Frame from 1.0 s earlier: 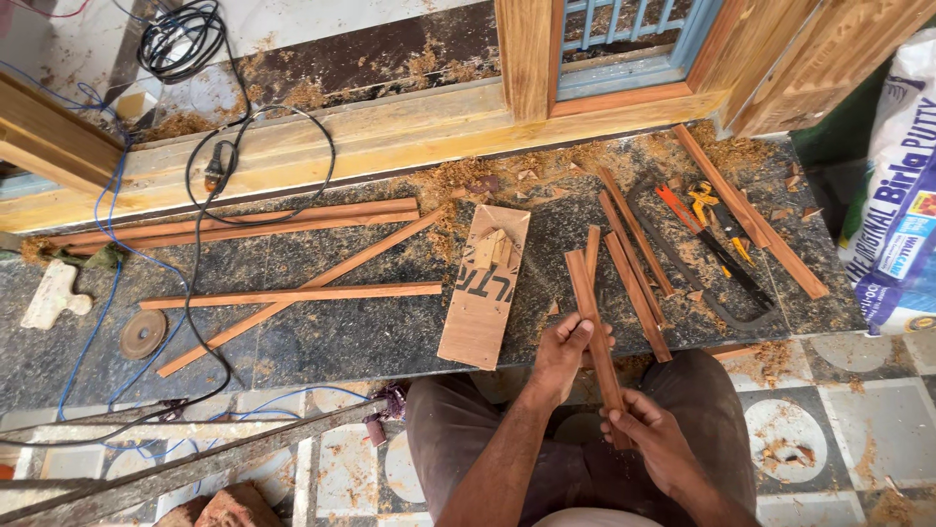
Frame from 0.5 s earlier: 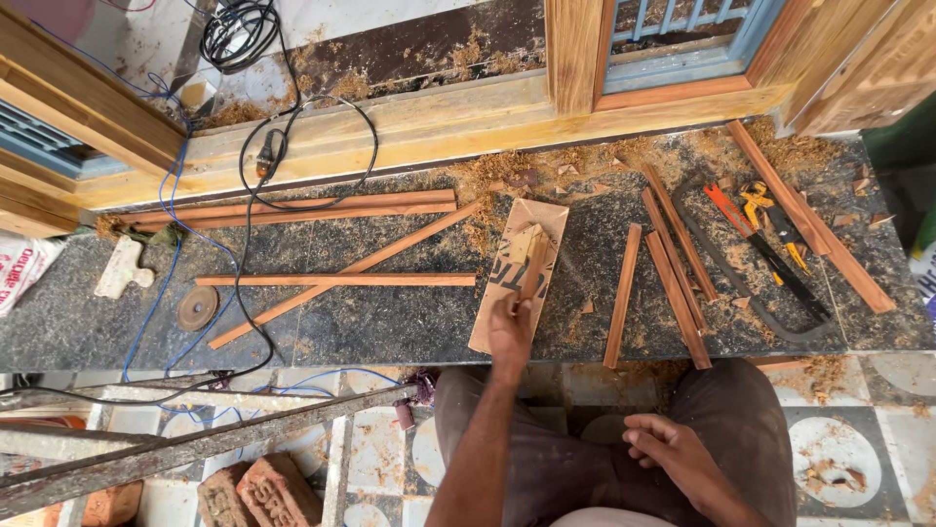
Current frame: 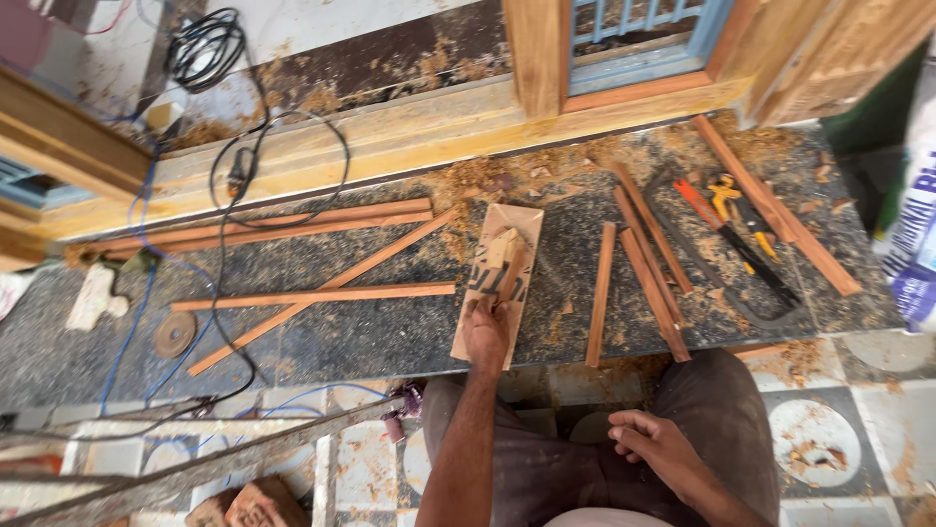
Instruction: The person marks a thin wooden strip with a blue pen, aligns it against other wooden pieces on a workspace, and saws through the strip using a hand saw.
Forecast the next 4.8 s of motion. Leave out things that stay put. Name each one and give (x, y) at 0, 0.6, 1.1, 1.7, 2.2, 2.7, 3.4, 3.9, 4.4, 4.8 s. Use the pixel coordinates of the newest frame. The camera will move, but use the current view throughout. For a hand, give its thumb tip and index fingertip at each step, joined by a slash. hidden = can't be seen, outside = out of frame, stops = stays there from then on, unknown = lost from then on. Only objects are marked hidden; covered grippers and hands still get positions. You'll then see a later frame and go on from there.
thin reddish wooden strip: (502, 297) (498, 299) (487, 324) (432, 375) (440, 371) (467, 365) (476, 399) (468, 376) (468, 368) (456, 334)
thin reddish wooden strip: (601, 294) (601, 294) (601, 294) (581, 290) (770, 202) (894, 231) (814, 236) (785, 276) (792, 259) (741, 265)
left hand: (502, 304)/(494, 297) (496, 301)/(490, 295) (522, 311)/(494, 292) (443, 383)/(423, 365) (448, 376)/(434, 360) (475, 373)/(466, 357) (479, 375)/(482, 365) (465, 356)/(466, 341) (469, 343)/(469, 331) (456, 312)/(455, 295)
right hand: (617, 429)/(612, 420) (617, 426)/(612, 419) (607, 397)/(607, 386) (599, 300)/(575, 287) (728, 201)/(740, 193) (837, 211)/(852, 215) (788, 228)/(805, 235) (783, 239)/(785, 235) (767, 251)/(778, 254) (721, 262)/(730, 260)

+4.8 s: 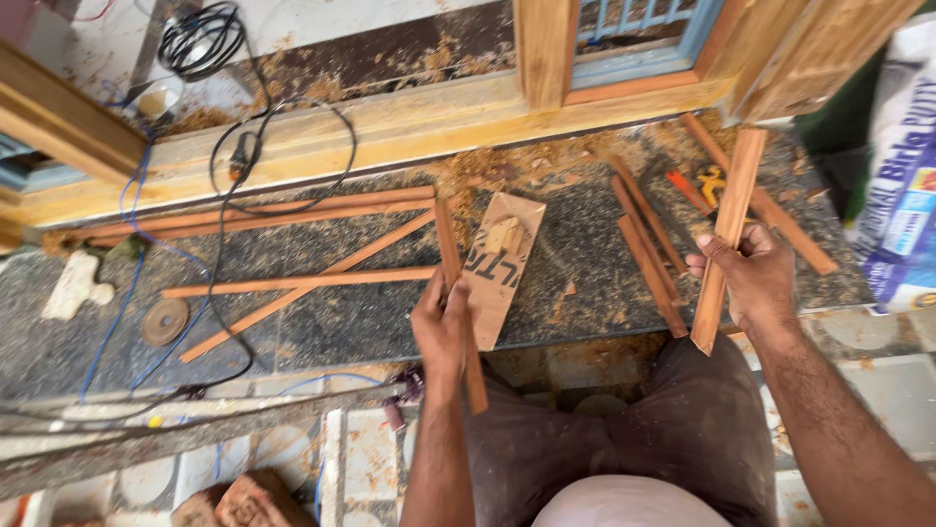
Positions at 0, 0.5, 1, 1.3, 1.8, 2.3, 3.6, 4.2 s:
thin reddish wooden strip: (461, 305) (460, 278) (450, 274) (450, 276) (457, 288) (476, 327) (451, 284) (464, 275)
thin reddish wooden strip: (727, 240) (652, 257) (619, 277) (612, 271) stops
printed plywood board with wooden block: (497, 269) (497, 269) (497, 269) (497, 269) (497, 269) (488, 259) (504, 290) (505, 293)
left hand: (461, 283)/(460, 268) (459, 255)/(447, 235) (447, 248)/(436, 238) (443, 250)/(434, 245) (436, 269)/(424, 272) (501, 325)/(492, 299) (478, 284)/(484, 258) (490, 277)/(496, 255)
right hand: (709, 237)/(717, 236) (631, 255)/(636, 254) (595, 268)/(619, 253) (572, 263)/(600, 239) (512, 347)/(511, 327) (543, 311)/(531, 303) (539, 267)/(558, 246) (544, 279)/(566, 253)

